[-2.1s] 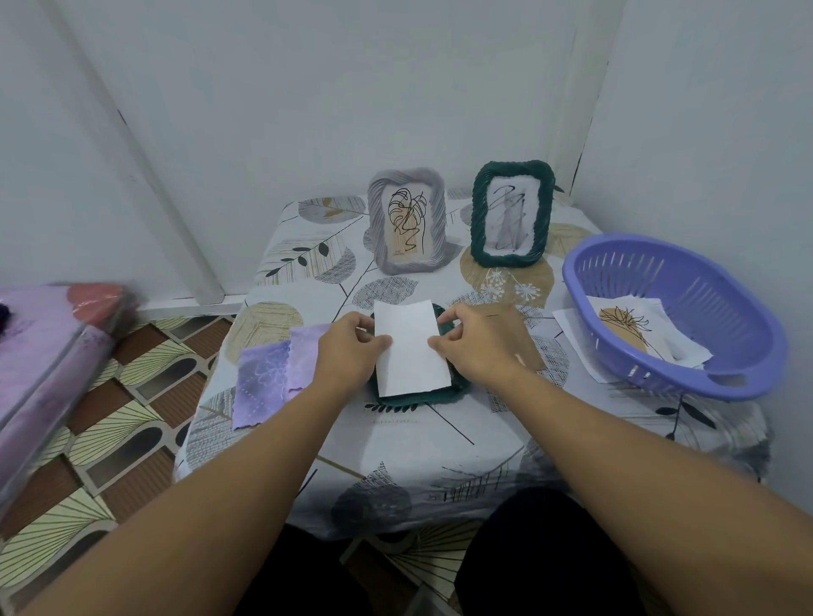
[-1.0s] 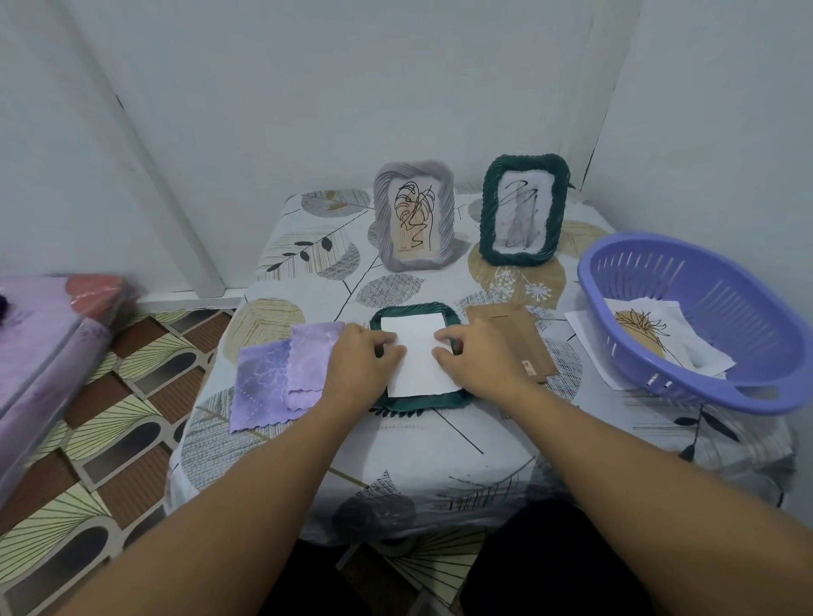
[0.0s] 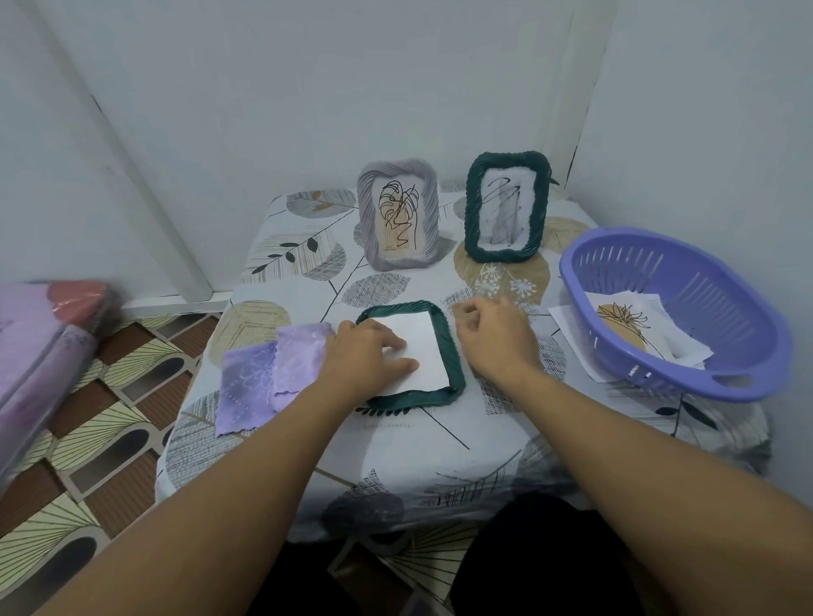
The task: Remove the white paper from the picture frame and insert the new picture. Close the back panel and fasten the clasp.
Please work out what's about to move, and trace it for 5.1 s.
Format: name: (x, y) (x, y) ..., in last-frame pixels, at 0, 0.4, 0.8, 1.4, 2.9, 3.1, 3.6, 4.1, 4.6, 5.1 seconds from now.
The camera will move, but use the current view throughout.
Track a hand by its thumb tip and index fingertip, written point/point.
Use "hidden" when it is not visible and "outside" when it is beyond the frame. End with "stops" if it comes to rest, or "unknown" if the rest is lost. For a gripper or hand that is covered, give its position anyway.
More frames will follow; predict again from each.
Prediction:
white paper with line drawing: (408, 353) (389, 355) (389, 355) (389, 355) (389, 355) (389, 355) (389, 355) (389, 355) hidden hidden
brown cardboard back panel: (467, 315) (488, 336) (497, 308) (450, 287) (423, 346) (421, 347) (413, 333) (406, 349) stops
left hand: (415, 357)/(403, 341) (414, 362)/(401, 344) (418, 361)/(402, 347) (417, 360)/(404, 346) (384, 357)/(378, 352) (384, 357)/(381, 356) (373, 350)/(371, 375) (385, 354)/(379, 363) (384, 360)/(372, 357) (383, 357)/(366, 342)
right hand: (463, 314)/(466, 309) (476, 332)/(508, 303) (478, 302)/(504, 285) (430, 272)/(450, 253) (417, 335)/(445, 315) (426, 325)/(439, 311) (434, 306)/(433, 294) (426, 326)/(432, 322) (423, 334)/(430, 328) (406, 342)/(426, 325)

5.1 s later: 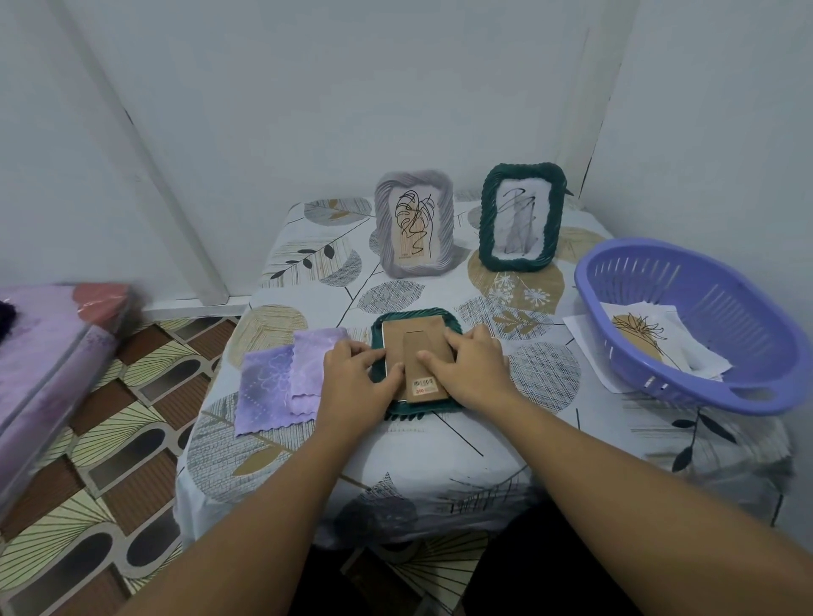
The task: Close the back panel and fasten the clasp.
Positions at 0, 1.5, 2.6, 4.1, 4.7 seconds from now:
left hand: (398, 362)/(381, 347) (405, 338)/(376, 326) (405, 340)/(381, 328) (373, 325)/(382, 317) (358, 342)/(369, 335)
right hand: (421, 348)/(441, 331) (419, 340)/(442, 322) (416, 341)/(453, 314) (406, 351)/(384, 315) (402, 349)/(383, 324)

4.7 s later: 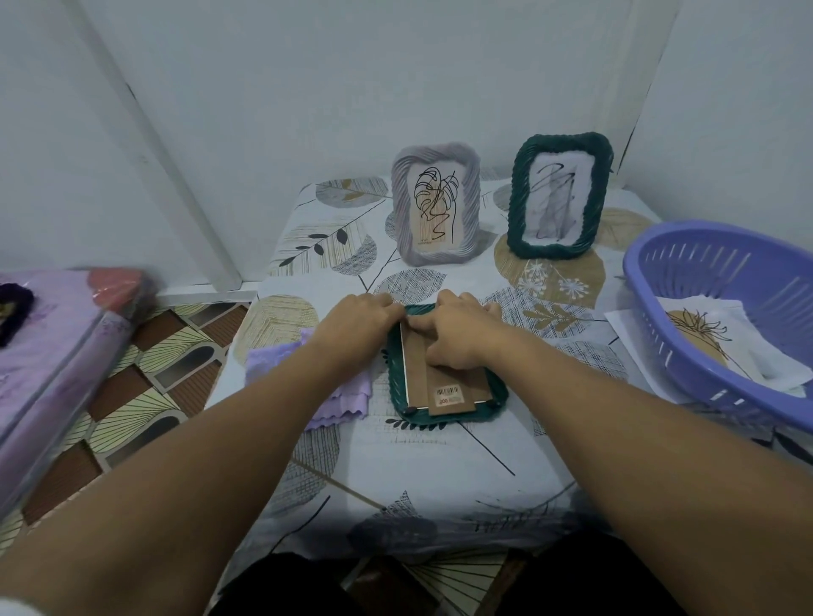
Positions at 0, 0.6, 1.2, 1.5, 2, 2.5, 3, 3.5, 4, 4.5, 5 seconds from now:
left hand: (372, 337)/(384, 330) (402, 325)/(403, 315) (405, 326)/(398, 321) (405, 325)/(398, 320) (424, 338)/(422, 334) (454, 360)/(444, 341) (456, 374)/(463, 318) stops
right hand: (422, 347)/(400, 318) (421, 346)/(400, 317) (420, 345)/(399, 315) (421, 344)/(398, 315) (428, 342)/(421, 299) (441, 336)/(486, 314) (445, 337)/(475, 313) (442, 336)/(469, 310) (462, 322)/(469, 309) (469, 307)/(466, 305) (473, 309)/(467, 306)

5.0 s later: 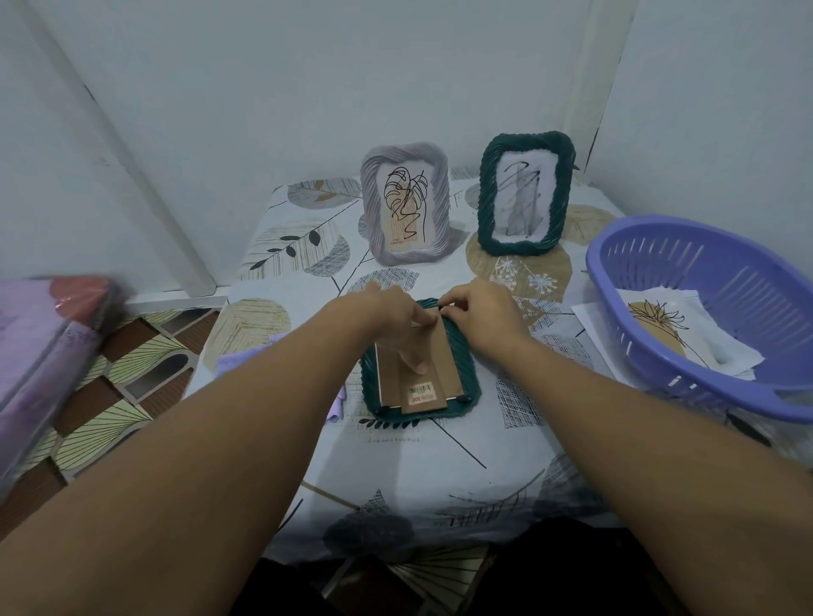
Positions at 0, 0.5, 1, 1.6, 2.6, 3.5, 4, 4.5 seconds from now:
green woven picture frame: (418, 359) (418, 359) (418, 359) (418, 359) (418, 359) (418, 359) (418, 359) (421, 341)
brown cardboard back panel: (418, 359) (418, 359) (418, 359) (418, 359) (418, 359) (418, 359) (418, 359) (420, 339)
left hand: (431, 372)/(437, 314) (392, 365)/(391, 360) (384, 407)/(386, 408) (375, 393)/(375, 395) (434, 398)/(427, 393) (442, 397)/(435, 389) (357, 347)/(341, 352) (375, 323)/(377, 334)
right hand: (445, 307)/(439, 304) (413, 372)/(407, 363) (401, 391)/(407, 361) (399, 391)/(407, 361) (453, 401)/(465, 395) (464, 397)/(467, 393) (447, 348)/(456, 351) (411, 340)/(431, 358)

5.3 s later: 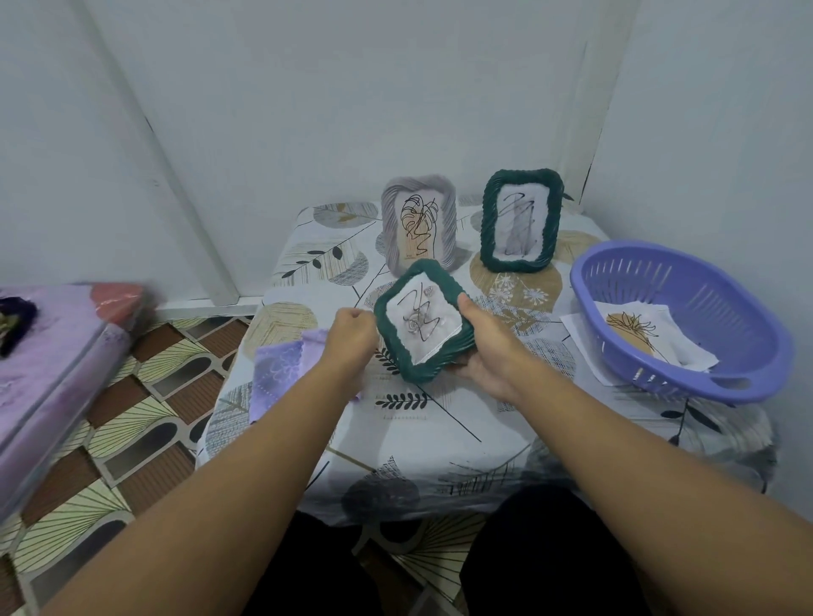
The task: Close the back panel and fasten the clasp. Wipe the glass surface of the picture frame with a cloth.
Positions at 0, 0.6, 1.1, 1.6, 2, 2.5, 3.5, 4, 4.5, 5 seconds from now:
green woven picture frame: (424, 320) (422, 335) (424, 356) (425, 361) (425, 361) (425, 361) (429, 361) (412, 350) (409, 346) (410, 326)
white paper with line drawing: (423, 319) (422, 334) (424, 354) (424, 357) (424, 357) (424, 357) (426, 360) (411, 346) (407, 346) (409, 325)
purple cloth: (287, 370) (287, 370) (287, 370) (315, 371) (316, 370) (364, 319) (470, 324) (467, 309) (415, 310) (420, 292)
left hand: (368, 323)/(373, 323) (378, 336)/(380, 329) (384, 350)/(380, 360) (308, 354)/(257, 342) (311, 373)/(282, 377) (352, 317)/(350, 312) (390, 336)/(385, 346) (383, 340)/(381, 339) (383, 347)/(383, 328) (386, 327)/(388, 301)
right hand: (457, 299)/(432, 312) (466, 326)/(458, 331) (457, 346)/(460, 354) (456, 351)/(461, 344) (455, 351)/(459, 344) (430, 314)/(435, 308) (494, 328)/(492, 321) (484, 310)/(504, 288) (431, 330)/(422, 291) (437, 319)/(442, 274)

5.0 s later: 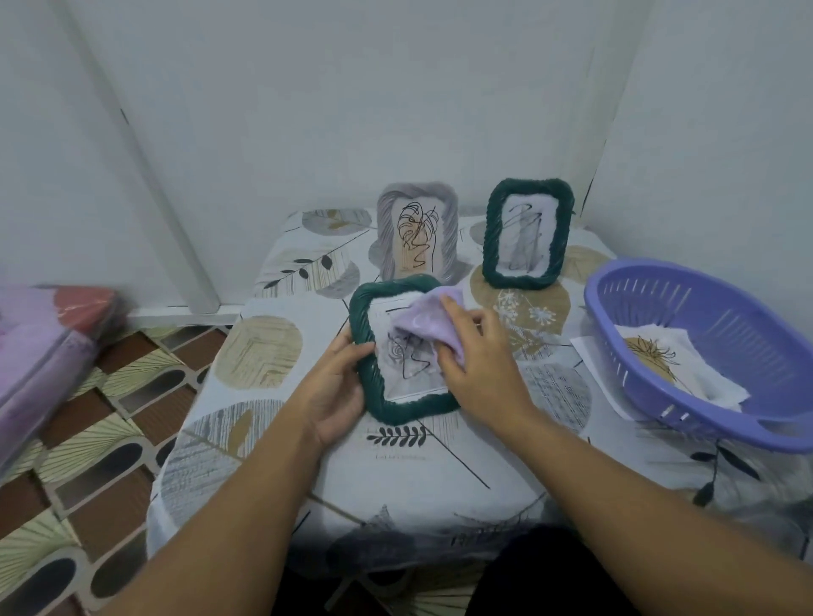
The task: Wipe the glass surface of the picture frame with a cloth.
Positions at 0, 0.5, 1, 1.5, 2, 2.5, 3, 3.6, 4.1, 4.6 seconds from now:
purple cloth: (431, 319) (424, 313) (407, 329) (413, 313) (409, 305) (391, 319) (421, 329) (411, 300) (391, 318) (408, 295)
right hand: (439, 341)/(446, 291) (418, 331)/(432, 289) (416, 338)/(407, 318) (420, 318)/(414, 299) (412, 315)/(406, 301) (395, 333)/(391, 322) (428, 342)/(425, 330) (416, 311)/(409, 300) (397, 335)/(392, 322) (413, 304)/(408, 292)

